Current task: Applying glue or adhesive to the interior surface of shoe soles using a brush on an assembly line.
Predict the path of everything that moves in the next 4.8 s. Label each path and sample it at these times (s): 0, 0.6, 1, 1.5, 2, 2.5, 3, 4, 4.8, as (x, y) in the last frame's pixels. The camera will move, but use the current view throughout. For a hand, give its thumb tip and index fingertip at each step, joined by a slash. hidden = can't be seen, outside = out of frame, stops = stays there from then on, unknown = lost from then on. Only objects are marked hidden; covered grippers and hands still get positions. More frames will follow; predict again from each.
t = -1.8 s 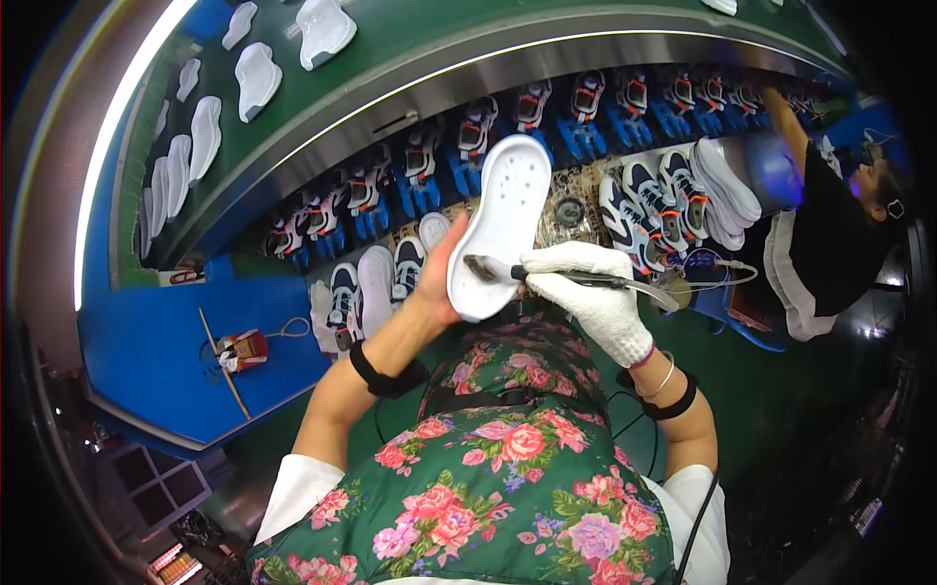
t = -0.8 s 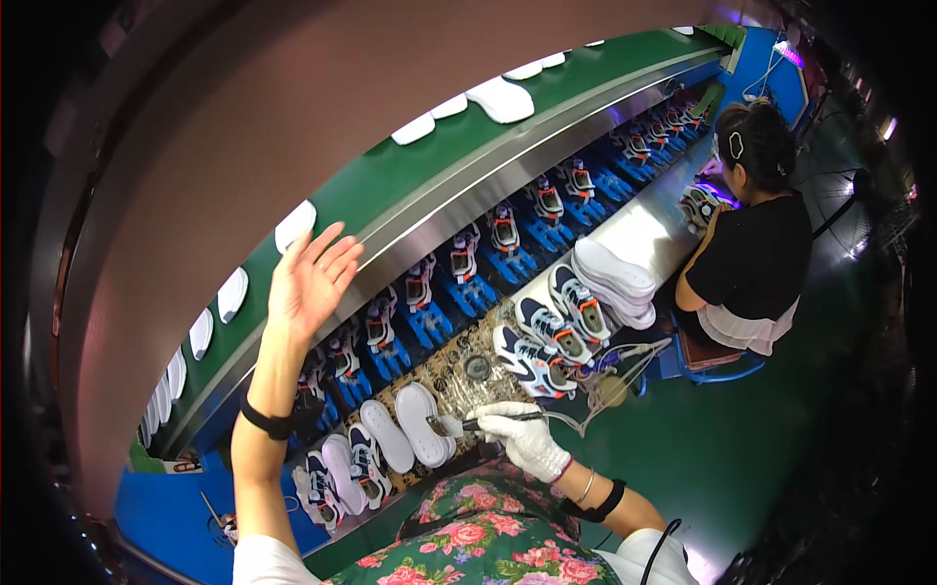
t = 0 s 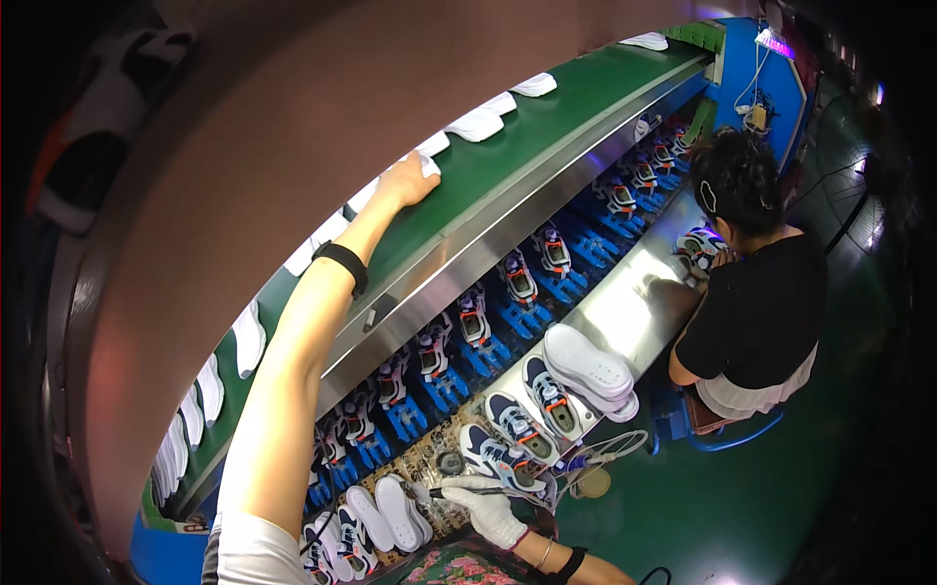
glue brush with hose: (448, 493) (440, 479) (456, 471) (461, 484) (460, 495) (479, 502) (470, 498) (348, 534) (348, 540)
white shoe sole: (425, 165) (456, 136) (542, 94) hidden hidden hidden hidden hidden hidden
white shoe sole: (398, 512) (398, 512) (398, 512) (398, 512) (398, 512) (398, 512) (398, 512) (361, 528) (348, 534)
left hand: (437, 176)/(412, 156) (482, 144)/(453, 111) (549, 105)/(540, 74) (385, 211)/(367, 180) (317, 260)/(307, 263) (458, 185)/(443, 146) (369, 495)/(366, 470) (328, 510)/(371, 507) (314, 515)/(352, 506)
right hand: (448, 494)/(445, 486) (451, 481)/(442, 480) (464, 469)/(460, 460) (466, 483)/(463, 475) (464, 495)/(460, 487) (487, 503)/(482, 493) (480, 494)/(474, 488) (354, 542)/(347, 526) (354, 552)/(343, 540)

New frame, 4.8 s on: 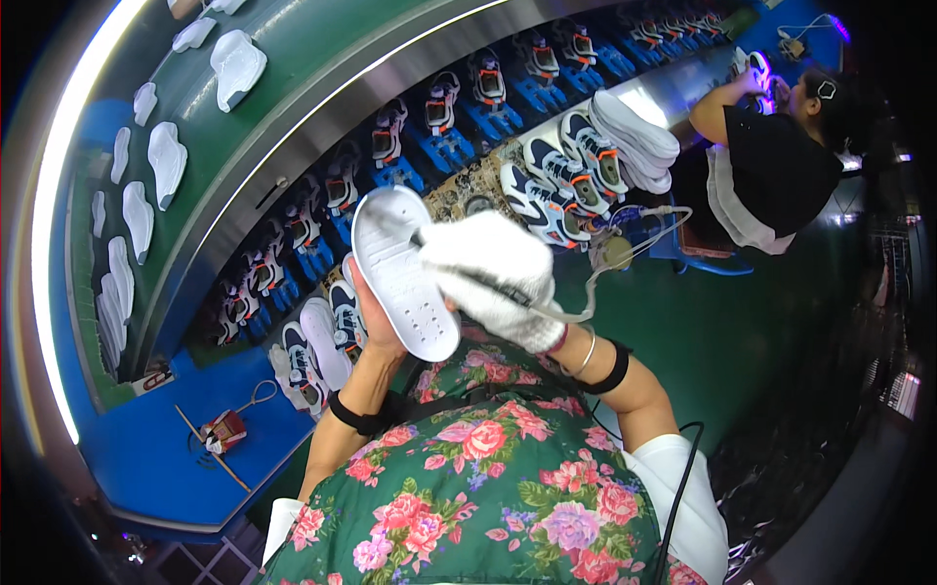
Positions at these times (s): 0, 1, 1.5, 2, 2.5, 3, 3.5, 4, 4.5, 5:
glue brush with hose: (439, 256) (416, 309) (425, 321) (442, 265) (455, 239) (452, 233) (428, 261) (431, 263) (433, 308) (451, 259)
white shoe sole: (403, 273) (377, 232) (410, 248) (409, 261) (417, 241) (427, 242) (396, 201) (382, 191) (400, 190) (410, 211)
left hand: (342, 261)/(410, 229) (316, 219)/(402, 204) (363, 212)/(435, 229) (381, 251)/(412, 232) (377, 252)/(432, 230) (394, 248)/(444, 227) (358, 211)/(428, 178) (338, 205)/(416, 176) (344, 189)/(428, 176) (364, 211)/(419, 199)
right hand: (444, 278)/(434, 254) (437, 333)/(417, 322) (434, 348)/(415, 342) (450, 278)/(441, 264) (465, 260)/(459, 237) (461, 261)/(447, 240) (441, 285)/(426, 268) (444, 292)/(431, 278) (450, 328)/(436, 313) (461, 274)/(452, 257)

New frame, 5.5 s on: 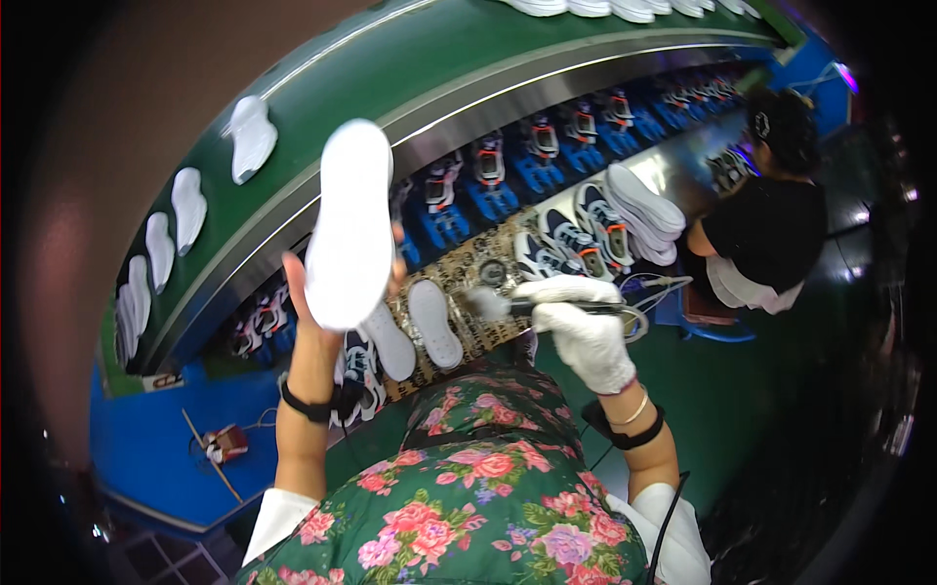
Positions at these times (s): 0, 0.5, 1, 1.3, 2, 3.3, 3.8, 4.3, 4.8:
glue brush with hose: (530, 307) (543, 307) (513, 313) (492, 322) (452, 315) (436, 380) (435, 372) (468, 328) (477, 332)
white shoe sole: (351, 224) (280, 118) stops
white shoe sole: (435, 323) (435, 323) (440, 324) (450, 335) (456, 316) (398, 284) (421, 295) (430, 312) (436, 304)
left hand: (275, 250)/(371, 204) (366, 224)/(389, 211) (442, 321)/(427, 310) (431, 327)/(468, 318) (393, 299)/(466, 278) (343, 262)/(426, 274) (367, 244)/(454, 268) (412, 301)/(441, 284) (400, 303)/(452, 288)
right hand: (537, 317)/(525, 302) (555, 304)/(548, 292) (524, 309)/(517, 298) (508, 321)/(498, 303) (465, 343)/(446, 330) (451, 395)/(438, 387) (445, 394)/(434, 387) (465, 340)/(456, 322) (478, 352)/(479, 326)

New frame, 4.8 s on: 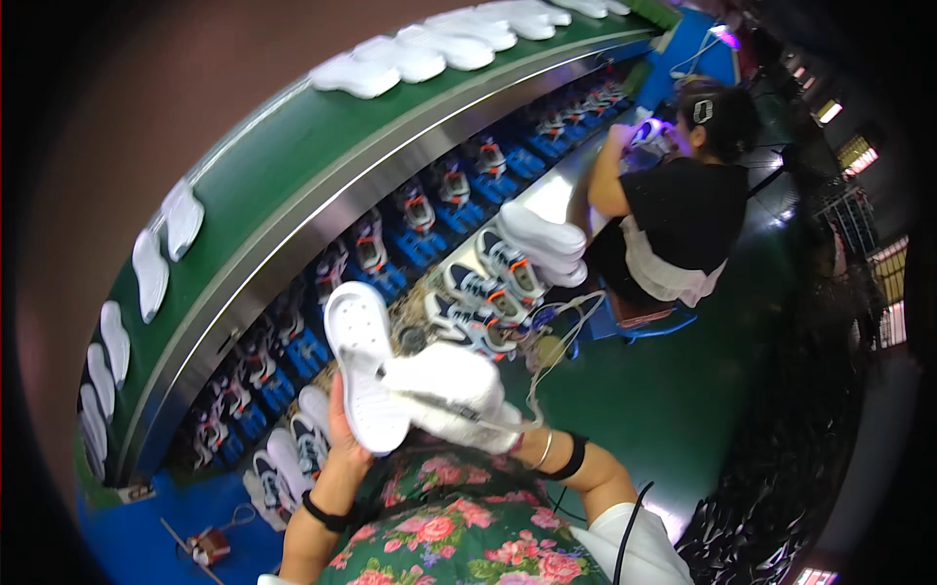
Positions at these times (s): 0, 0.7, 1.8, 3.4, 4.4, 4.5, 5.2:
glue brush with hose: (398, 383) (377, 380) (380, 404) (473, 350) (417, 372) (409, 372) (378, 399)
white shoe sole: (366, 367) (374, 361) (350, 330) hidden (218, 192) stops
white shoe sole: (354, 76) (354, 76) (354, 76) (354, 76) (381, 382) (383, 385) (342, 406)
left hand: (334, 372)/(380, 350) (336, 371)/(385, 348) (299, 340)/(367, 321) (254, 176)/(302, 153) (371, 411)/(398, 385) (380, 419)/(408, 390) (316, 381)/(386, 351)
right hand: (405, 401)/(398, 377) (397, 404)/(379, 391) (399, 427)/(384, 419) (485, 350)/(475, 340) (434, 375)/(417, 357) (427, 377)/(410, 359) (391, 416)/(374, 400)

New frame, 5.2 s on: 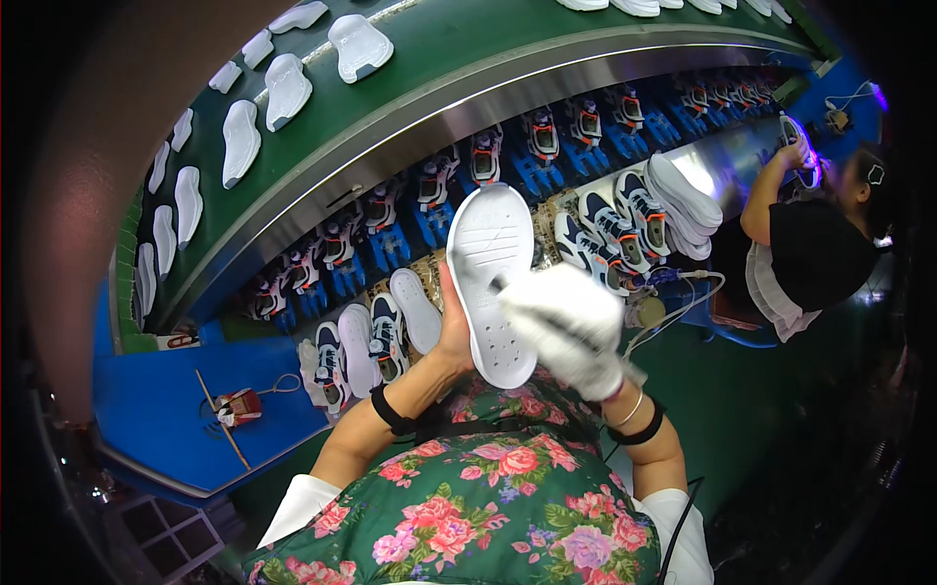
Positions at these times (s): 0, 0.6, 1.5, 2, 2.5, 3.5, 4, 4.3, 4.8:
glue brush with hose: (512, 294) (479, 311) (467, 350) (474, 349) (504, 302) (515, 252) (463, 312) (464, 326) (481, 304)
white shoe sole: (493, 285) (462, 247) (469, 231) (487, 269) (470, 294) (481, 277) (441, 256) (431, 241) (439, 220)
left hand: (428, 262)/(512, 252) (397, 234)/(496, 225) (404, 184)/(504, 206) (459, 208)/(519, 252) (457, 286)/(493, 281) (439, 277)/(505, 269) (405, 264)/(478, 249) (392, 258)/(475, 240) (391, 223)/(476, 213)
right hand: (519, 317)/(511, 293) (499, 323)/(491, 308) (488, 365)/(474, 349) (486, 358)/(477, 345) (512, 316)/(505, 301) (523, 277)/(518, 255) (477, 340)/(466, 324) (473, 345)/(464, 330) (494, 333)/(481, 319)

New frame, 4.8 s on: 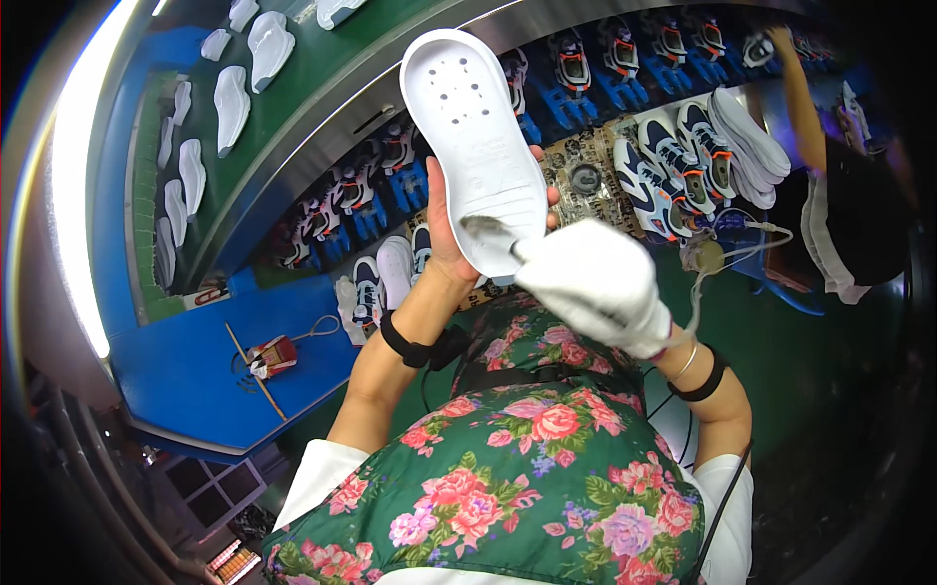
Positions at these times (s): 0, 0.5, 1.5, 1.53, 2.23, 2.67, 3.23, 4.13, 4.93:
glue brush with hose: (527, 254) (534, 274) (580, 189) (592, 167) (653, 246) (661, 242) (627, 218) (518, 228) (537, 243)
white shoe sole: (476, 154) (511, 142) (528, 187) (533, 191) outside stops
white shoe sole: hidden hidden hidden hidden outside outside (548, 226) (526, 212) (476, 160)
left hand: (420, 158)/(521, 144) (439, 134)/(537, 124) (474, 170)/(548, 169) (473, 172)/(547, 174) outside outside (535, 245)/(577, 233) (459, 195)/(546, 183) (399, 159)/(525, 164)
right hand: (542, 290)/(527, 274) (550, 296)/(542, 281) (587, 210)/(583, 188) (588, 208)/(584, 185) (660, 249)/(653, 233) (665, 247)/(657, 229) (646, 234)/(639, 205) (543, 262)/(524, 240) (546, 290)/(535, 274)

